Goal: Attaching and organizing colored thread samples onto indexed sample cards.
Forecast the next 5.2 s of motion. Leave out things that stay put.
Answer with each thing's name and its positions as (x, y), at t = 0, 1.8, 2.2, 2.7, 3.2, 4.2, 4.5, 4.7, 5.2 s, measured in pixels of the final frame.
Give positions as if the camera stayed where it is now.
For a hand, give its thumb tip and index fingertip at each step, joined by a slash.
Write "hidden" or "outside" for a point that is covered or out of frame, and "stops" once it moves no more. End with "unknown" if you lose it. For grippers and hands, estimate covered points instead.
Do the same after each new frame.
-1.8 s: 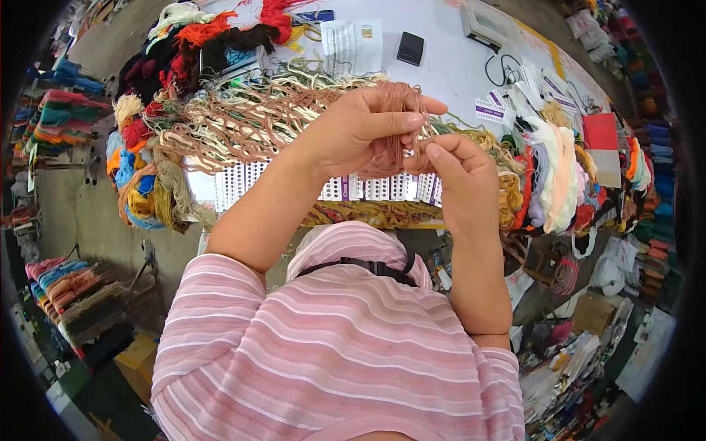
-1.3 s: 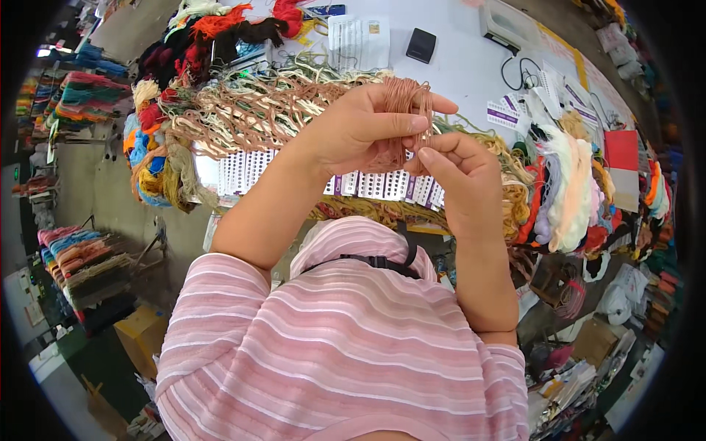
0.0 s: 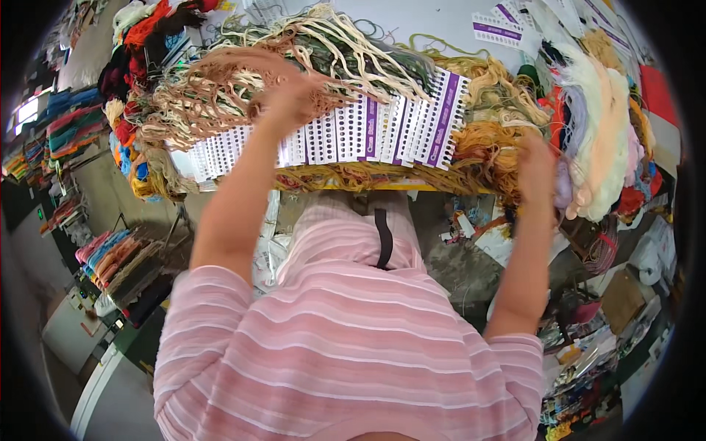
bundle of pinkish-brown thread: (252, 75) (286, 71) (258, 81) (198, 148) (180, 156) (234, 91) (258, 76) (288, 70) (297, 76)
pinkish-brown thread strand: hidden hidden hidden hidden hidden (590, 200) (553, 171) (522, 151) (425, 106)
left hand: (310, 84)/(314, 82) (259, 48)/(258, 51) (240, 47)/(261, 39) (167, 107)/(226, 72) (147, 121)/(198, 88) (119, 109)/(116, 118) (231, 63)/(235, 69) (390, 102)/(393, 99) (406, 109)/(398, 114)
right hand: (527, 140)/(523, 134) (413, 116)/(412, 108) (376, 89)/(377, 84) (209, 119)/(209, 105) (194, 128)/(193, 126) (633, 222)/(633, 214) (599, 167)/(598, 151) (458, 108)/(454, 108) (415, 112)/(415, 110)

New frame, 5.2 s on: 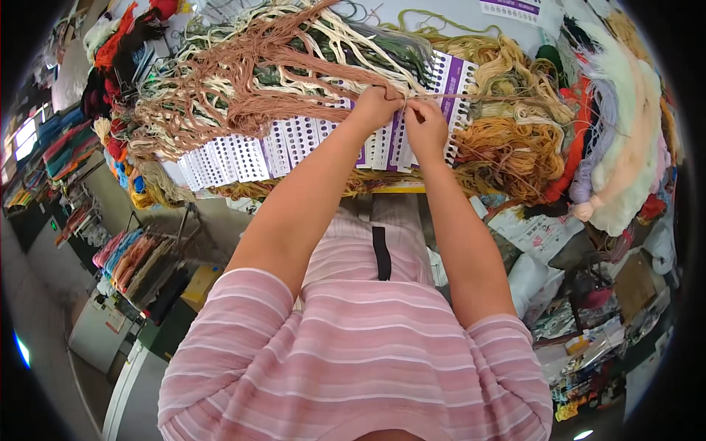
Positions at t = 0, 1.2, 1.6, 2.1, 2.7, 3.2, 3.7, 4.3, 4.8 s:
bundle of pinkish-brown thread: (270, 77) (240, 75) (159, 224) (124, 296) (106, 304) (213, 116) (282, 79) (291, 75) (291, 74)
pinkish-brown thread strand: (425, 98) (375, 94) hidden hidden hidden hidden hidden hidden hidden
pinkish-brown thread strand: hidden hidden hidden hidden (120, 325) (594, 203) (530, 152) (431, 102) (416, 103)
left hand: (402, 102)/(392, 108) (182, 53)/(180, 47) (108, 194)/(161, 142) (82, 290)/(99, 291) (85, 324)/(89, 302) (105, 138)/(104, 149) (386, 96)/(391, 89) (412, 108)/(406, 114) (370, 80)/(378, 77)
right hand: (412, 107)/(412, 104) (425, 104)/(425, 96) (186, 204)/(185, 172) (137, 293)/(123, 264) (143, 336)/(144, 330) (638, 241)/(636, 235) (486, 120)/(482, 113) (422, 114)/(422, 110) (433, 114)/(436, 112)

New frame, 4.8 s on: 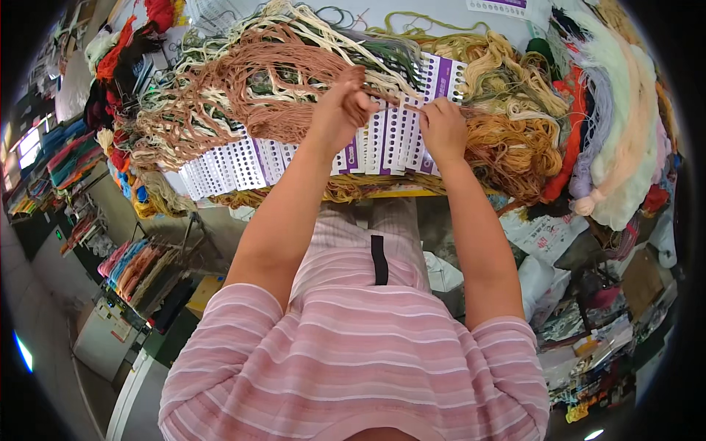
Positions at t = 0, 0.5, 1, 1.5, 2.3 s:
bundle of pinkish-brown thread: (278, 83) (280, 75) (210, 132) (165, 261) (138, 298)
pinkish-brown thread strand: (404, 105) (389, 99) hidden hidden hidden
left hand: (356, 83)/(364, 80) (331, 81)/(327, 73) (199, 98)/(220, 75) (118, 253)/(161, 212) (134, 337)/(135, 288)
right hand: (423, 115)/(426, 112) (425, 117)/(422, 102) (357, 122)/(358, 99) (215, 266)/(209, 248) (205, 347)/(188, 321)

